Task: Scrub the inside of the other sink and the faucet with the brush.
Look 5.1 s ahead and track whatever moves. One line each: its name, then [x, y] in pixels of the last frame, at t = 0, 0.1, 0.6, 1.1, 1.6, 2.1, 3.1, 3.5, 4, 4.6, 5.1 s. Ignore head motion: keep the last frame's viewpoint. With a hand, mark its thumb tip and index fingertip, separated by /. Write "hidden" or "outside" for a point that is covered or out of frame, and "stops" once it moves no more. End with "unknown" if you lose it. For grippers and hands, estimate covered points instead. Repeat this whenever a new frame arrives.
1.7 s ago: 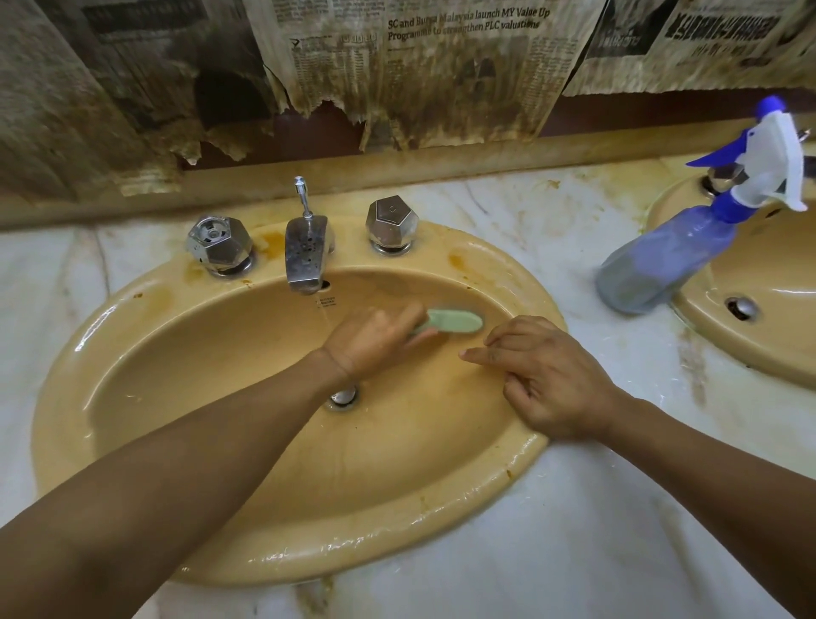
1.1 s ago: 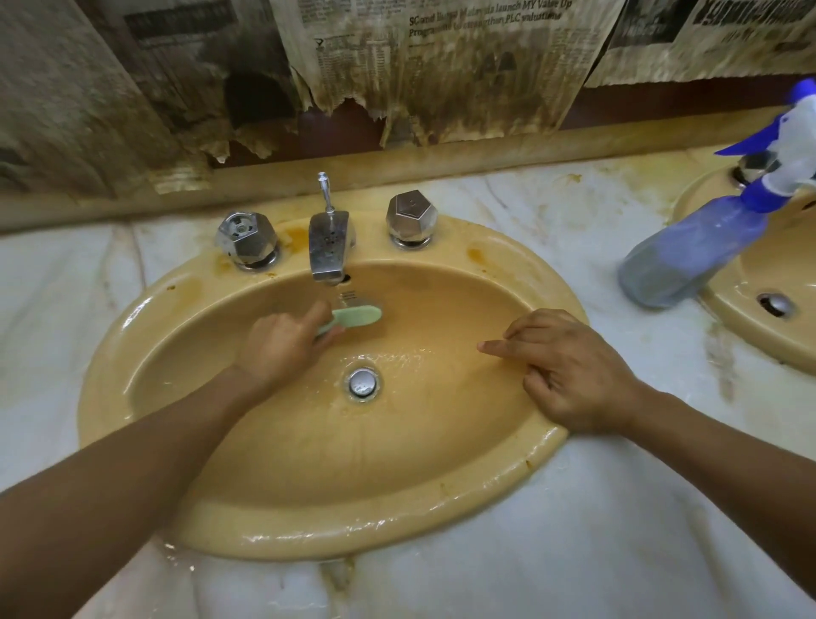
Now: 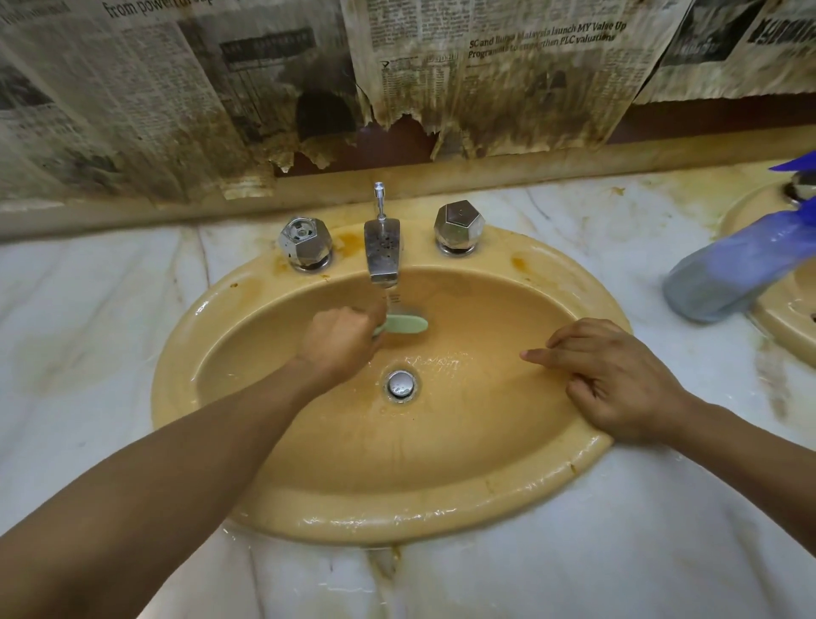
light green scrub brush: [399, 325] [408, 303] [399, 343] [279, 347] [287, 415] [273, 407] [307, 435] [360, 386] [362, 425] [396, 336] [459, 436]
left hand: [383, 324]/[372, 312] [387, 317]/[376, 305] [389, 344]/[378, 335] [262, 344]/[254, 336] [271, 410]/[266, 404] [257, 405]/[254, 400] [285, 435]/[282, 427] [346, 393]/[344, 384] [345, 428]/[343, 420] [400, 397]/[397, 361] [244, 388]/[250, 315]
right hand: [576, 374]/[527, 352] [576, 373]/[527, 352] [578, 372]/[527, 350] [577, 376]/[529, 353] [566, 383]/[519, 358] [538, 420]/[533, 422] [537, 416]/[517, 414] [533, 418]/[510, 409] [523, 403]/[504, 389] [391, 359]/[384, 366] [458, 417]/[435, 386]

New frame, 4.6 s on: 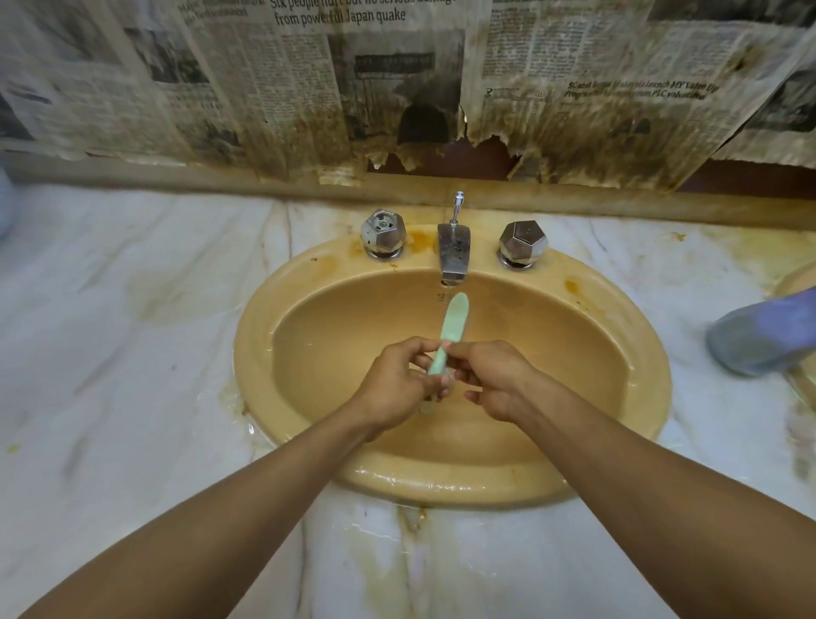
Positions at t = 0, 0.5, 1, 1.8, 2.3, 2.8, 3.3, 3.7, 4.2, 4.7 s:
light green scrub brush: [450, 329] [490, 430] [465, 441] [451, 446] [343, 413] [401, 442] [386, 437] [334, 433] [322, 409] [421, 290]
left hand: [444, 384]/[446, 352] [309, 349]/[326, 287] [312, 339]/[337, 267] [315, 332]/[341, 265] [313, 328]/[340, 266] [316, 299]/[341, 267] [298, 335]/[305, 284] [279, 375]/[275, 315] [279, 363]/[276, 310] [291, 326]/[296, 271]
right hand: [442, 349]/[435, 354] [493, 412]/[474, 382] [474, 432]/[455, 431] [467, 438]/[443, 431] [361, 422]/[346, 413] [422, 440]/[406, 438] [398, 442]/[377, 415] [356, 446]/[352, 446] [332, 422]/[329, 408] [433, 302]/[437, 274]

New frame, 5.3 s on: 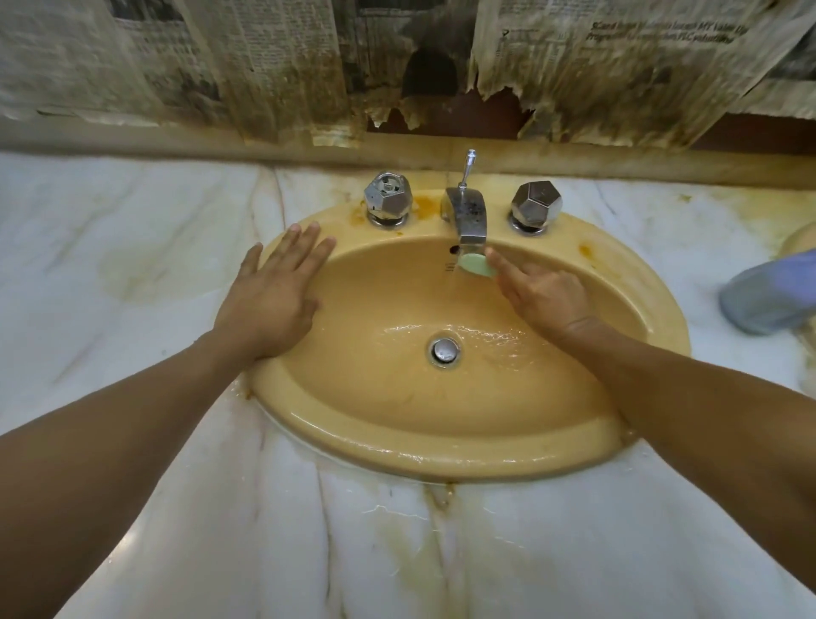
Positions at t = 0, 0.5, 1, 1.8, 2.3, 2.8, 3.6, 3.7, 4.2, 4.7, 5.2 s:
light green scrub brush: [479, 265] [468, 270] [406, 262] [546, 324] [613, 321] [629, 388] [636, 461] [645, 456] [589, 455] [695, 379] [635, 278]
left hand: [317, 297]/[326, 232] [322, 308]/[336, 230] [324, 310]/[338, 230] [326, 304]/[334, 228] [319, 298]/[334, 234] [353, 359]/[353, 357] [494, 475]/[452, 434] [501, 495]/[454, 431] [497, 485]/[473, 432] [606, 457]/[538, 431] [670, 357]/[603, 332]
right hand: [505, 281]/[494, 243] [487, 281]/[472, 251] [425, 271]/[419, 246] [563, 314]/[543, 302] [618, 325]/[643, 319] [648, 409]/[640, 383] [662, 482]/[640, 436] [675, 477]/[650, 429] [617, 467]/[593, 428] [723, 395]/[707, 370] [662, 284]/[642, 267]

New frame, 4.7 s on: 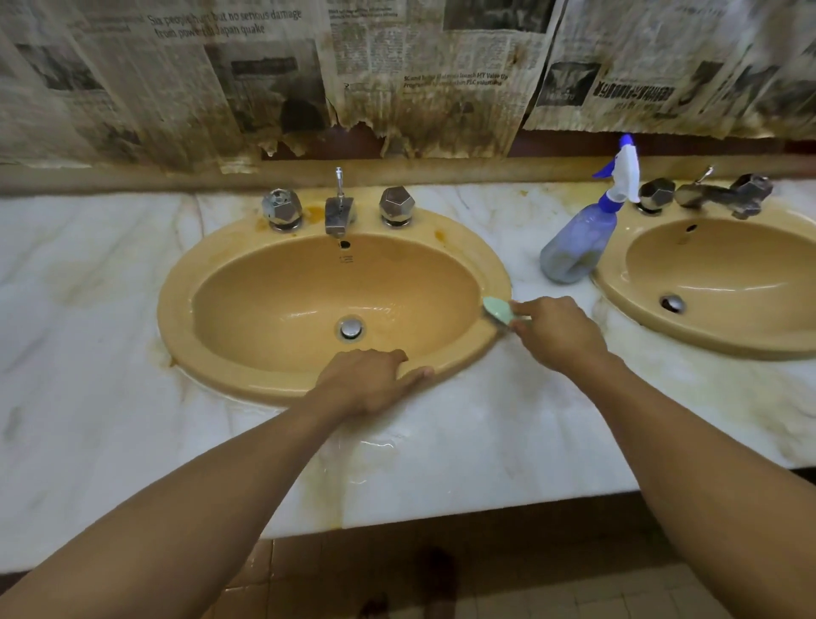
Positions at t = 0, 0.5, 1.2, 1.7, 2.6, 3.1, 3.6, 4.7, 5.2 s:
light green scrub brush: [502, 313] [469, 250] [462, 231] [460, 223] [423, 201] [402, 178] [402, 195] [370, 198] [416, 198]
left hand: [429, 367]/[401, 366] [493, 303]/[457, 294] [492, 273]/[424, 257] [467, 231]/[380, 265] [421, 278]/[407, 259] [373, 214]/[371, 188] [358, 229]/[360, 204] [349, 223]/[344, 186] [355, 212]/[343, 188]
right hand: [515, 320]/[513, 307] [484, 252]/[476, 243] [472, 232]/[465, 226] [469, 223]/[467, 218] [431, 212]/[437, 221] [413, 182]/[410, 178] [415, 192]/[409, 186] [379, 190]/[371, 188] [426, 197]/[423, 194]

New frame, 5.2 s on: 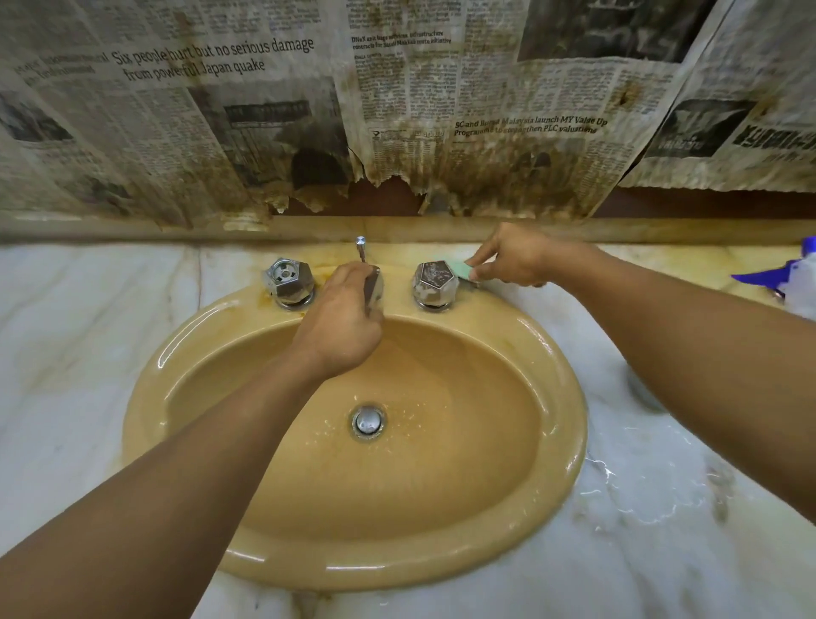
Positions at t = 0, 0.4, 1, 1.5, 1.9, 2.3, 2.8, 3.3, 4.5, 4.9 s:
light green scrub brush: [462, 271] [505, 339] [430, 322] [391, 290] [392, 300] [353, 268] [347, 268] [341, 325] [318, 292] [327, 272]
left hand: [378, 299]/[366, 262] [279, 363]/[278, 312] [212, 378]/[218, 322] [230, 371]/[233, 314] [233, 370]/[236, 311] [233, 359]/[236, 309] [229, 357]/[239, 310] [221, 356]/[231, 313] [239, 358]/[232, 300] [239, 358]/[232, 300]
right hand: [474, 272]/[471, 264] [522, 339]/[515, 325] [440, 334]/[443, 328] [402, 299]/[410, 304] [399, 311]/[410, 321] [367, 276]/[369, 280] [361, 269]/[372, 270] [354, 333]/[364, 325] [331, 285]/[323, 278] [341, 270]/[334, 261]

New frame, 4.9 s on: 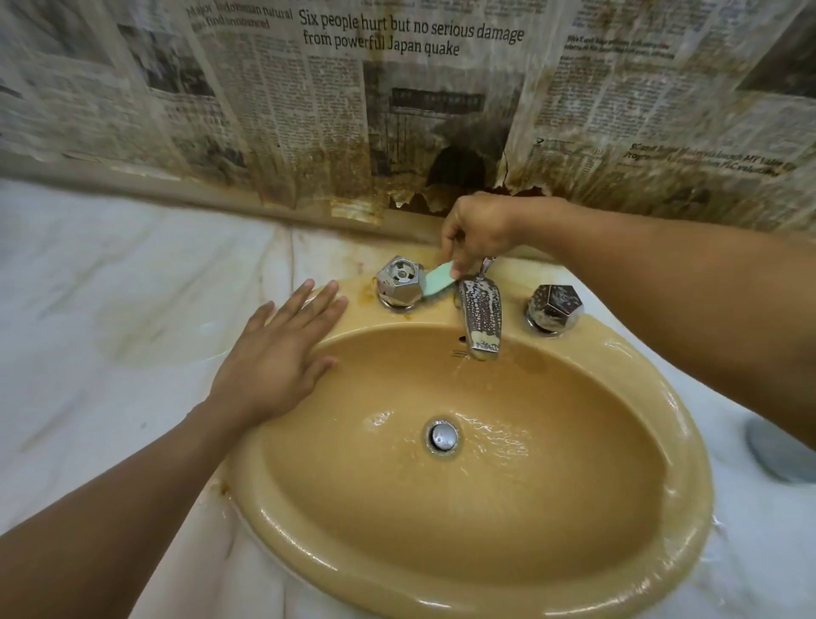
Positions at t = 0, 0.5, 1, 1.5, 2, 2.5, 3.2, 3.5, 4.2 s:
light green scrub brush: [440, 277] [449, 265] [486, 269] [494, 258] [436, 261] [434, 282] [431, 305] [433, 268] hidden
right hand: [455, 277]/[450, 266] [471, 266]/[474, 265] [502, 273]/[506, 272] [510, 260]/[515, 261] [460, 252]/[471, 254] [452, 271]/[460, 269] [454, 294]/[457, 296] [447, 263]/[453, 248] [459, 257]/[452, 244]

